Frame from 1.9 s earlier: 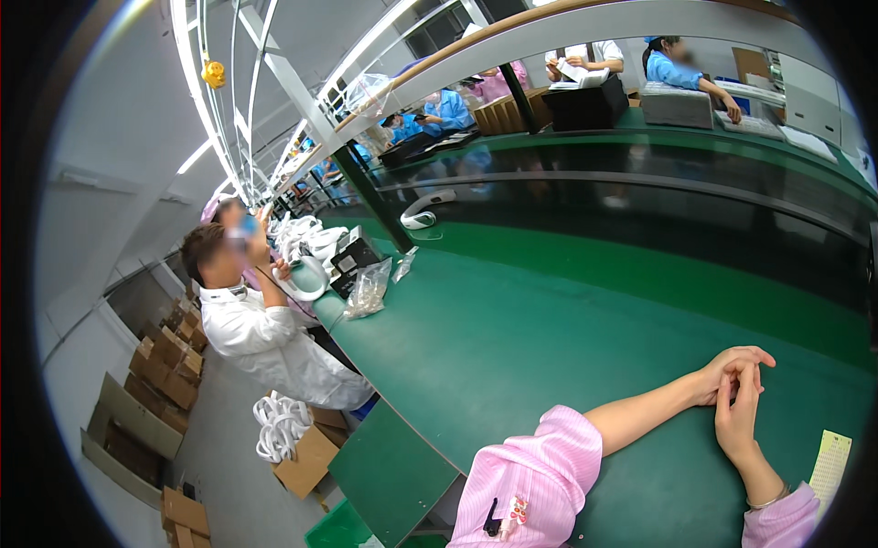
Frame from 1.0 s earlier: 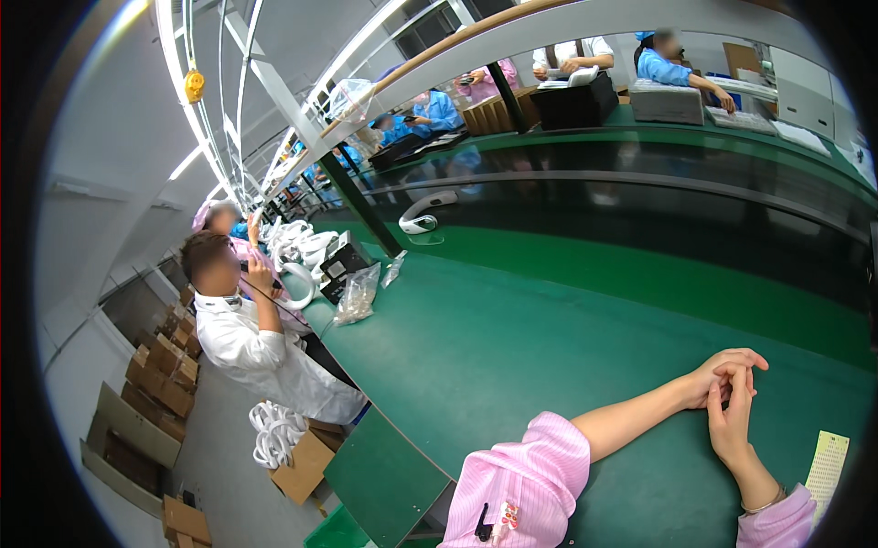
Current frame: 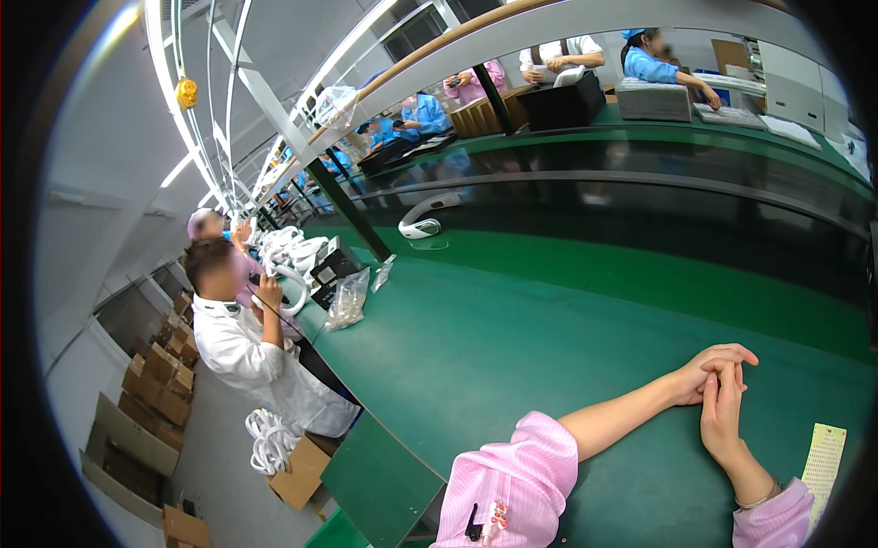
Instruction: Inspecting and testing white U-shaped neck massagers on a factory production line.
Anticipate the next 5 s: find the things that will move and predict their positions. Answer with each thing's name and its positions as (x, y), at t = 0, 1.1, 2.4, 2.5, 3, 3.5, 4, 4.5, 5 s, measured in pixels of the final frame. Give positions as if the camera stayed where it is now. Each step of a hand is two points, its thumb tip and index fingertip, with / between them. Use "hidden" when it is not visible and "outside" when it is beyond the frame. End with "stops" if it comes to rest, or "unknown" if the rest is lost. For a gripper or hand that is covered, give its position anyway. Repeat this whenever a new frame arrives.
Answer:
white U-shaped neck massager: (405, 222) (405, 222) (405, 222) (405, 222) (405, 222) (500, 194) (657, 189) (868, 304) (782, 434)
left hand: (741, 353)/(753, 362) (740, 355)/(753, 362) (650, 269)/(655, 268) (600, 248)/(603, 247) (509, 238)/(491, 223) (516, 248)/(502, 227) (546, 260)/(538, 251) (665, 463)/(669, 446) (651, 529)/(707, 474)
right hand: (714, 378)/(708, 368) (712, 386)/(711, 370) (704, 394)/(709, 377) (704, 394)/(709, 377) (696, 402)/(700, 385) (684, 408)/(686, 390) (681, 396)/(683, 380) (723, 392)/(719, 379) (760, 485)/(761, 448)

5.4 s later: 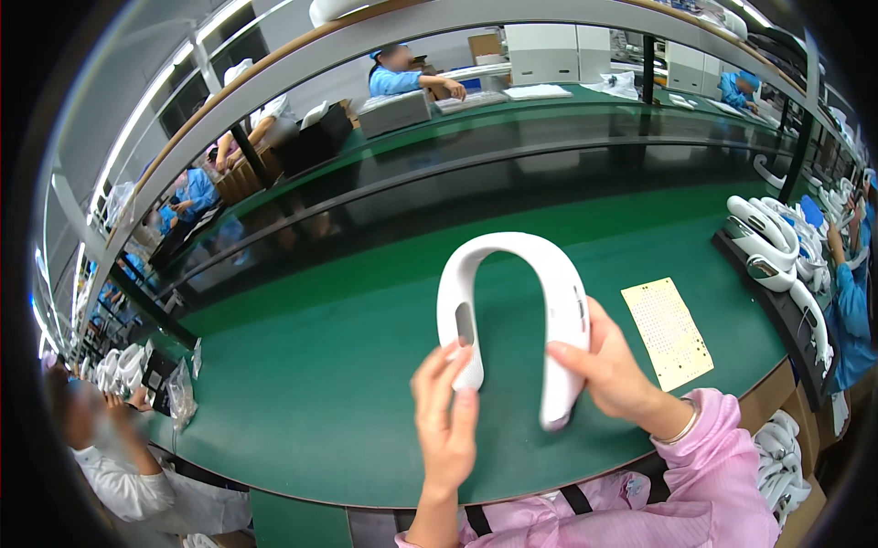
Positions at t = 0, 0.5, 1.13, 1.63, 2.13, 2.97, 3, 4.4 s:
white U-shaped neck massager: (505, 241) (418, 292) (481, 265) (473, 283) (474, 281) (530, 276) (532, 278) (554, 363)
left hand: (473, 391)/(450, 342) (382, 419)/(425, 373) (407, 367)/(435, 336) (414, 362)/(444, 336) (445, 344)/(476, 329) (479, 434)/(488, 378) (492, 449)/(483, 386) (506, 493)/(460, 430)
right hand: (549, 347)/(553, 303) (537, 392)/(524, 336) (574, 310)/(551, 316) (567, 316)/(549, 335) (553, 323)/(528, 343) (569, 315)/(537, 322) (570, 317)/(539, 320) (613, 370)/(620, 347)

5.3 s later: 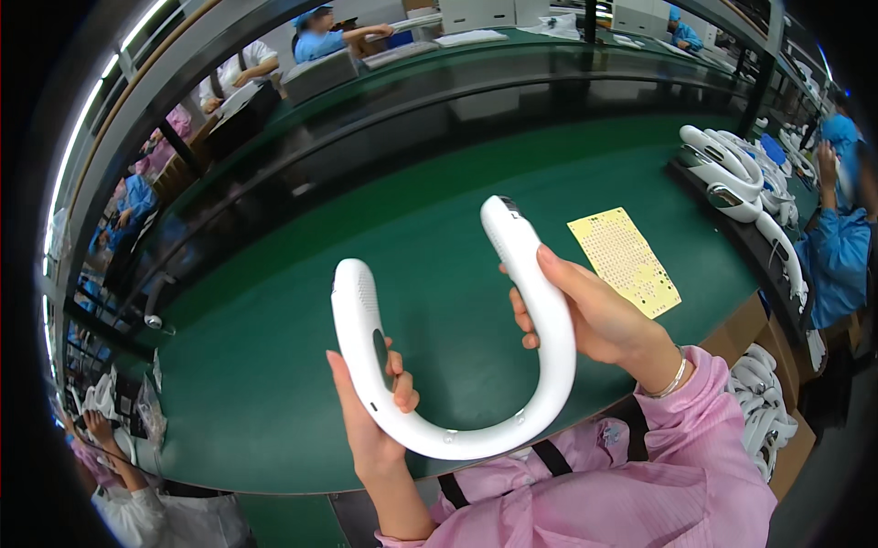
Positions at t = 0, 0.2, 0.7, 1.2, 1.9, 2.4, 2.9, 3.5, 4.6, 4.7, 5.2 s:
white U-shaped neck massager: (473, 444) (474, 442) (480, 415) (425, 322) (374, 135) stops
white U-shaped neck massager: (148, 306) (148, 306) (148, 306) (148, 306) (148, 306) (148, 306) (148, 306) (137, 238) (431, 195) (434, 196) (444, 223)
left hand: (324, 354)/(384, 343) (334, 350)/(391, 334) (358, 337)/(397, 317) (364, 345)/(361, 318) (424, 356)/(429, 338) (300, 273)/(303, 282) (223, 287)/(209, 287) (215, 288)/(201, 286) (359, 368)/(358, 308) (361, 353)/(410, 303) (359, 367)/(410, 348)
right hand: (540, 251)/(504, 274) (538, 266)/(516, 272) (560, 261)/(536, 267) (468, 217)/(471, 210) (419, 250)/(413, 229) (424, 248)/(415, 228) (439, 249)/(424, 230) (437, 251)/(420, 232) (551, 296)/(497, 272) (555, 307)/(499, 277) (540, 320)/(504, 289)

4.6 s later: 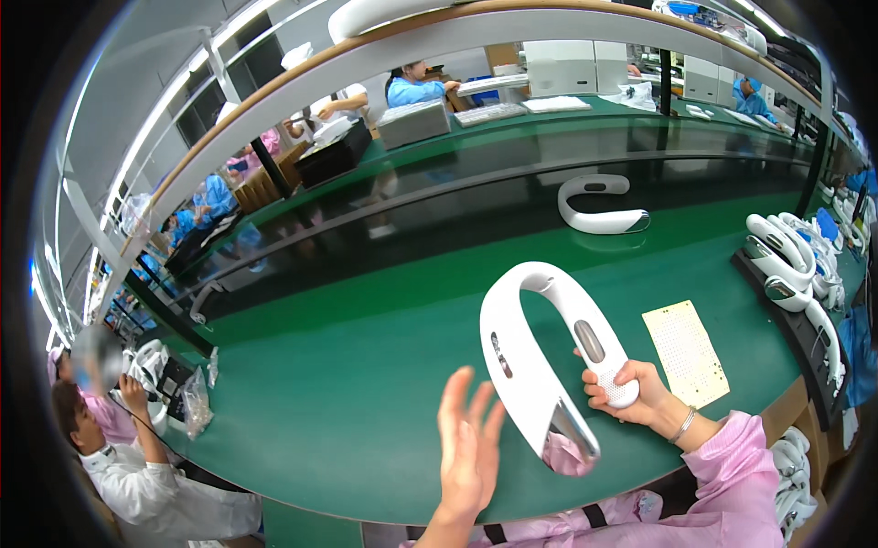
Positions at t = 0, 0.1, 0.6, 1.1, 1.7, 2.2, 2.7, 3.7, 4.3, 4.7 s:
white U-shaped neck massager: (527, 274) (527, 291) (518, 335) (530, 331) (580, 322) (620, 327) (522, 330) (614, 386) (568, 482) (551, 481)
left hand: (468, 426)/(467, 374) (468, 414)/(511, 376) (458, 423)/(505, 413) (473, 385)/(518, 377) (523, 388)/(563, 380) (506, 458)/(548, 434) (474, 397)/(456, 381) (531, 476)/(489, 427) (432, 388)/(483, 401) (440, 385)/(494, 393)
right hand: (624, 381)/(580, 354) (625, 390)/(581, 359) (611, 400)/(583, 369) (598, 395)/(578, 376) (593, 392)/(572, 371) (592, 397)/(582, 366) (622, 429)/(596, 374) (639, 387)/(668, 336) (633, 316)/(606, 348) (621, 330)/(609, 341)

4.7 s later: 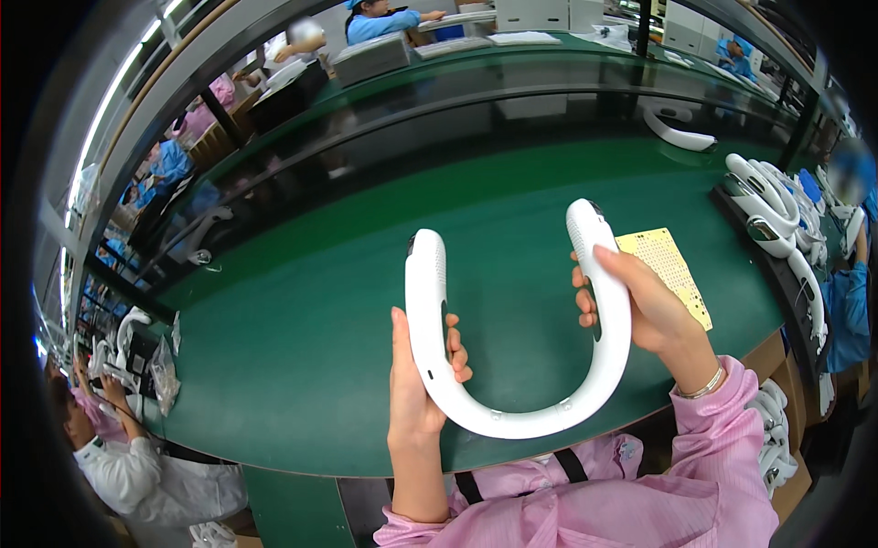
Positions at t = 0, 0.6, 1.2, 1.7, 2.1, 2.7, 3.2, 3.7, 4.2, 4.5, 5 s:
white U-shaped neck massager: (519, 425) (470, 256) (420, 97) stops
white U-shaped neck massager: (192, 242) (192, 242) (192, 242) (192, 242) (192, 242) (213, 196) (232, 179) (406, 44) (508, 101) (508, 145) (531, 139)
left hand: (389, 312)/(452, 320) (411, 346)/(436, 339) (412, 249)/(426, 246) (296, 225)/(295, 225) (259, 241)/(245, 229) (261, 234)/(252, 225) (262, 232)/(252, 228) (351, 249)/(346, 238) (408, 348)/(360, 278) (433, 341)/(469, 298) (445, 347)/(412, 294)
right hand: (596, 245)/(582, 259) (537, 174)/(537, 179) (453, 255)/(447, 233) (457, 260)/(448, 235) (458, 264)/(449, 238) (458, 264)/(448, 239) (452, 259)/(448, 238) (460, 210)/(441, 241) (566, 288)/(551, 244) (605, 324)/(554, 277) (586, 282)/(598, 251)

